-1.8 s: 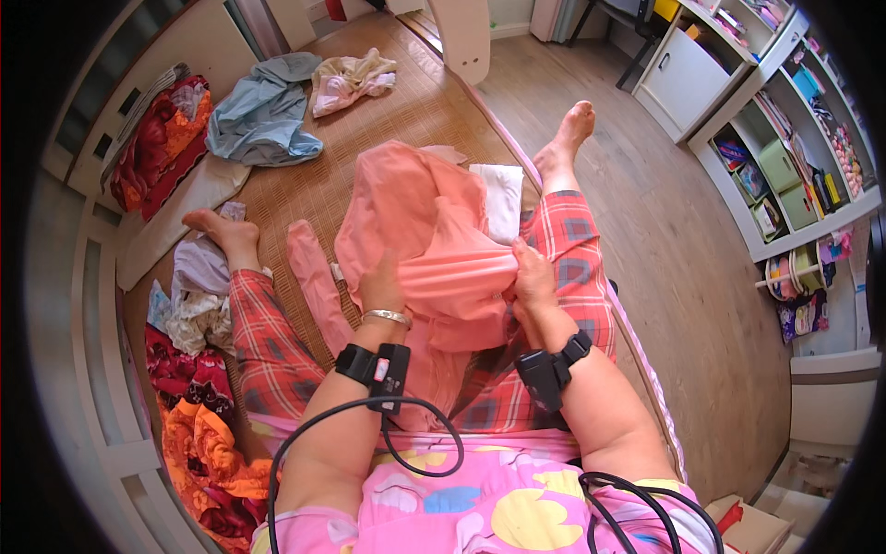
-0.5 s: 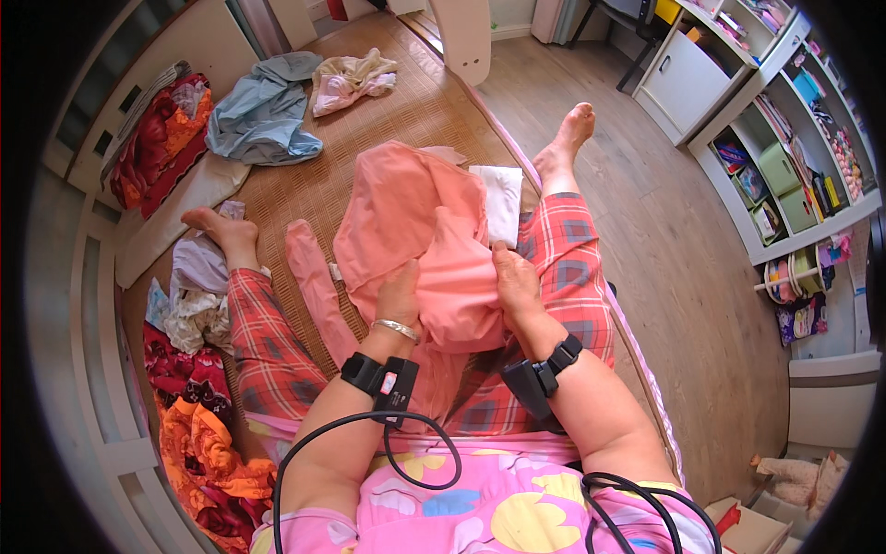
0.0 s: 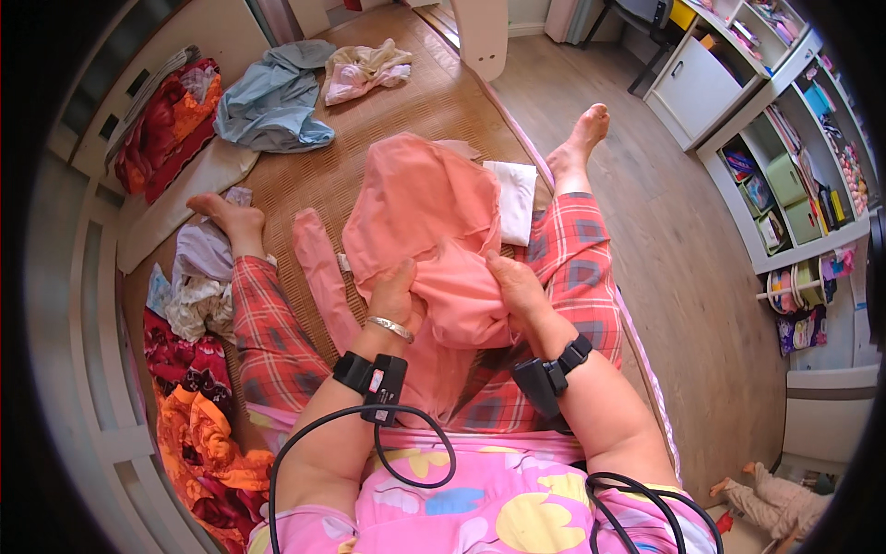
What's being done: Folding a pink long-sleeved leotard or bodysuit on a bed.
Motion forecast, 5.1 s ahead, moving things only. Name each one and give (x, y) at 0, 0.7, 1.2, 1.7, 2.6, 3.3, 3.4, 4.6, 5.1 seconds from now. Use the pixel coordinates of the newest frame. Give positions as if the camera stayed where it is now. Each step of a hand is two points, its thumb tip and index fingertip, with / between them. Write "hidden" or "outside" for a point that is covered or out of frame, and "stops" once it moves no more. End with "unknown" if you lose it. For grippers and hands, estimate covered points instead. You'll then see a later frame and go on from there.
left hand: (407, 258)/(420, 256) (418, 264)/(429, 270) (378, 254)/(395, 273) (422, 254)/(435, 267) (415, 262)/(427, 275) (423, 249)/(433, 255) (421, 248)/(427, 262) (423, 251)/(434, 268) (390, 254)/(398, 275)
right hand: (488, 253)/(475, 262) (480, 255)/(469, 275) (493, 250)/(491, 278) (486, 254)/(476, 262) (477, 260)/(460, 264) (478, 253)/(481, 275) (482, 251)/(491, 278) (479, 254)/(459, 265) (504, 242)/(504, 262)

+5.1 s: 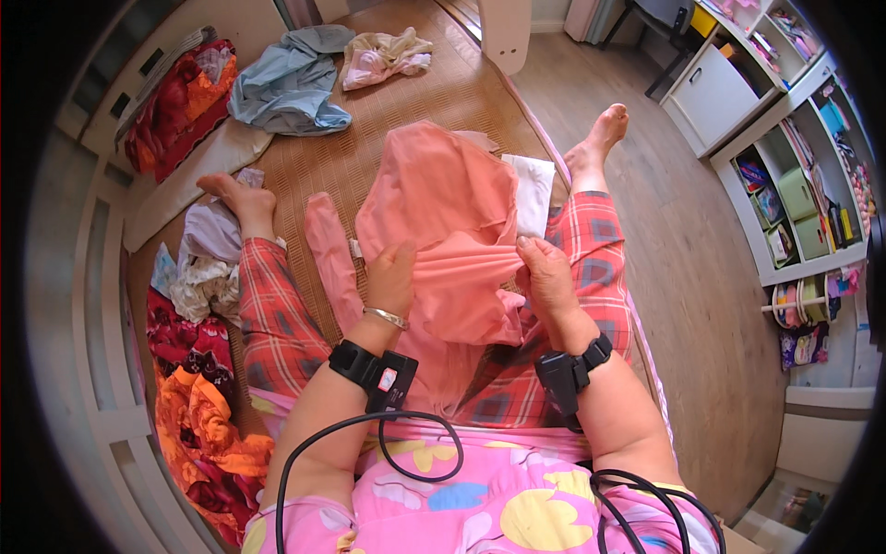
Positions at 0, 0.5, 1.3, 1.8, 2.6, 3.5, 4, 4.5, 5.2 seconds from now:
left hand: (405, 242)/(412, 264) (447, 254)/(448, 265) (417, 237)/(422, 255) (428, 249)/(438, 260) (424, 232)/(433, 242) (435, 289)/(455, 274) (433, 323)/(438, 314) (407, 300)/(397, 290) (444, 241)/(463, 201)
right hand: (522, 237)/(521, 257) (485, 250)/(466, 271) (501, 244)/(499, 273) (504, 245)/(493, 249) (496, 249)/(491, 270) (496, 298)/(477, 267) (508, 315)/(499, 309) (519, 304)/(529, 293) (502, 253)/(496, 213)

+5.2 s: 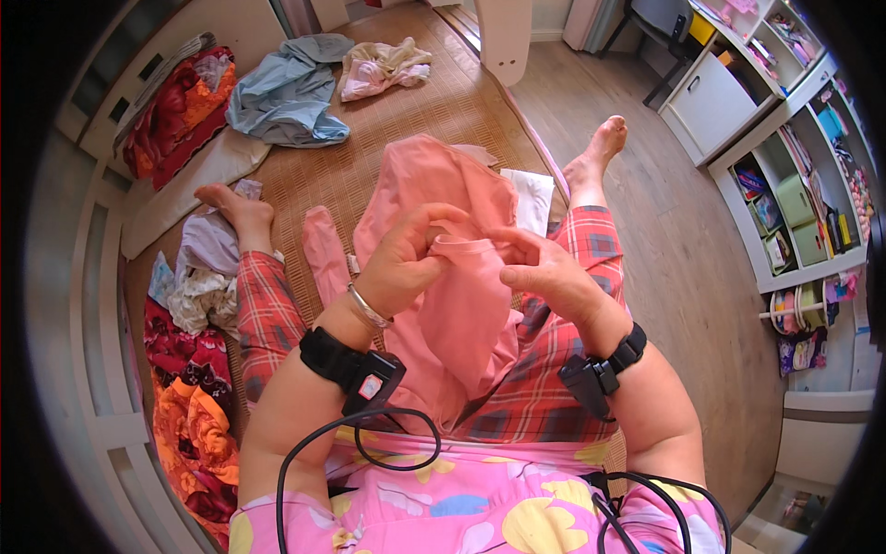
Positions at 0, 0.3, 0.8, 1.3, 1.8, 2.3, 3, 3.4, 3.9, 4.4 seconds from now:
pink long-sleeved leotard: (446, 266) (453, 266) (437, 271) (429, 267) (430, 250) (448, 250) (446, 253) (446, 251) (449, 245) (440, 253)
left hand: (444, 260)/(463, 220) (459, 255)/(475, 205) (366, 229)/(360, 212) (316, 252)/(303, 251) (429, 284)/(427, 258) (462, 311)/(464, 287) (450, 294)/(459, 261) (447, 288)/(446, 274) (454, 279)/(449, 275) (439, 280)/(435, 272)
right hand: (501, 273)/(496, 230) (514, 257)/(504, 243) (639, 198)/(623, 184) (622, 209)/(605, 201) (504, 259)/(493, 251) (507, 270)/(494, 257) (496, 302)/(483, 278) (495, 308)/(496, 296) (518, 294)/(513, 279) (487, 294)/(493, 240)

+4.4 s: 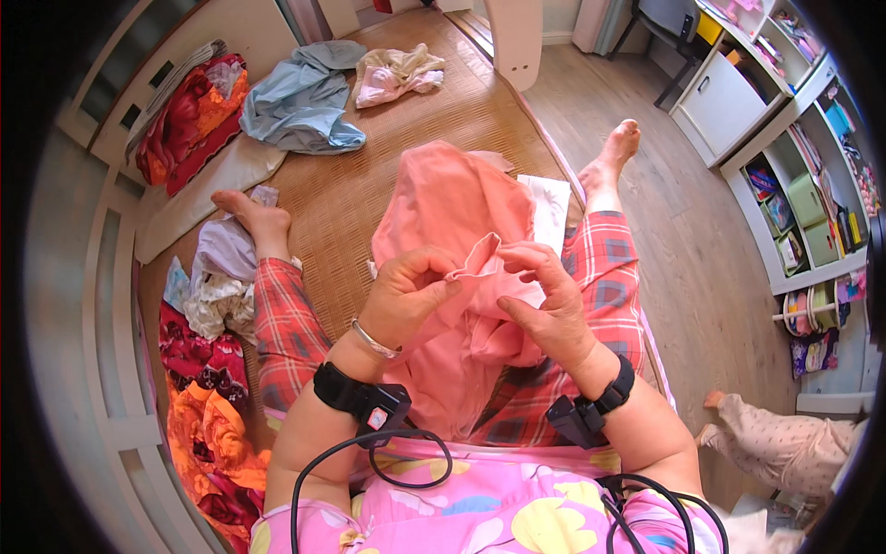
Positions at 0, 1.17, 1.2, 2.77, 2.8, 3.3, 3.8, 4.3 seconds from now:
pink long-sleeved leotard: (460, 260) (425, 351) (429, 351) (431, 294) (431, 292) (445, 274) (438, 283) (435, 282)
left hand: (459, 287)/(455, 279) (376, 354)/(405, 359) (376, 357)/(405, 363) (400, 328)/(405, 320) (400, 328)/(404, 320) (421, 334)/(427, 329) (383, 312)/(375, 305) (313, 158)/(294, 132)
right hand: (506, 300)/(512, 246) (474, 358)/(452, 350) (474, 360)/(453, 350) (489, 329)/(468, 317) (487, 329)/(466, 316) (491, 323)/(490, 320) (515, 304)/(509, 293) (474, 203)/(470, 162)

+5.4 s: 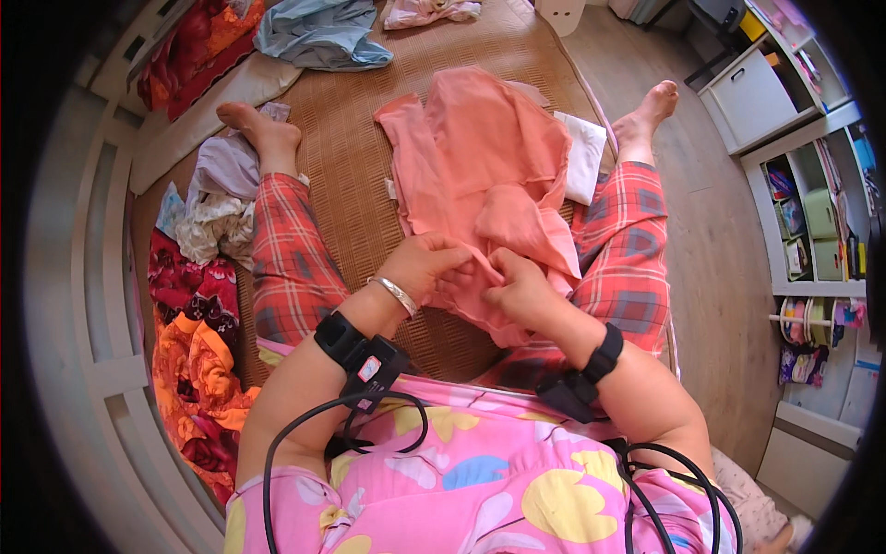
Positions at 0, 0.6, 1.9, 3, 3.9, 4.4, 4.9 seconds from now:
left hand: (468, 256)/(475, 265) (459, 261)/(456, 267) (417, 259)/(419, 258) (422, 255)/(425, 255) (413, 228)/(414, 249) (411, 238)/(421, 244) (419, 251)/(424, 247)
right hand: (480, 292)/(490, 274) (513, 253)/(503, 249) (480, 288)/(502, 276) (484, 275)/(499, 273) (465, 260)/(482, 285) (485, 283)/(504, 291) (460, 256)/(473, 267)

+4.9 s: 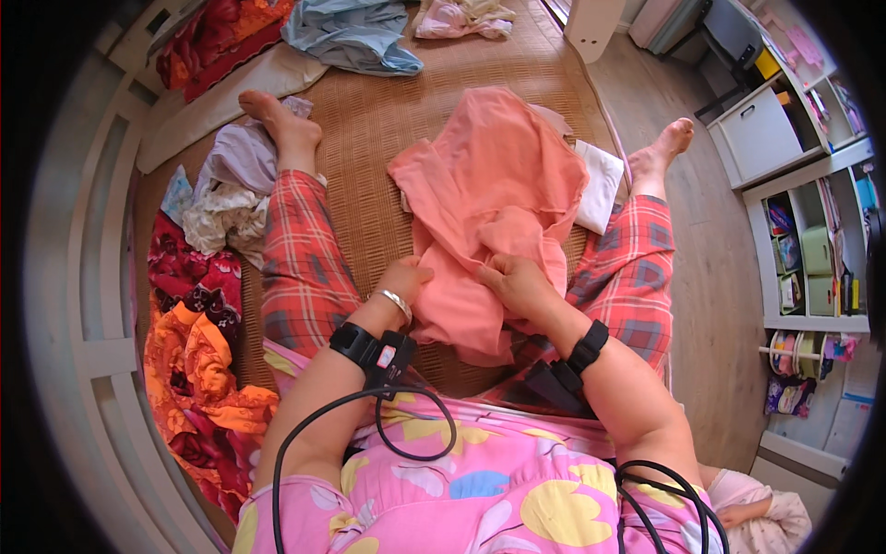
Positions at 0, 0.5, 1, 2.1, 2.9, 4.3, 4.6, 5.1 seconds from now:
left hand: (433, 265)/(437, 262) (430, 234)/(426, 249) (412, 242)/(417, 257) (430, 240)/(442, 249) (442, 270)/(429, 264) (431, 253)/(416, 258) (447, 271)/(434, 266) (441, 249)/(454, 258)
right hand: (476, 274)/(487, 286) (465, 300)/(483, 318) (483, 303)/(493, 319) (479, 256)/(469, 277) (476, 268)/(486, 273) (483, 279)/(482, 293) (478, 264)/(480, 273) (462, 267)/(478, 272)

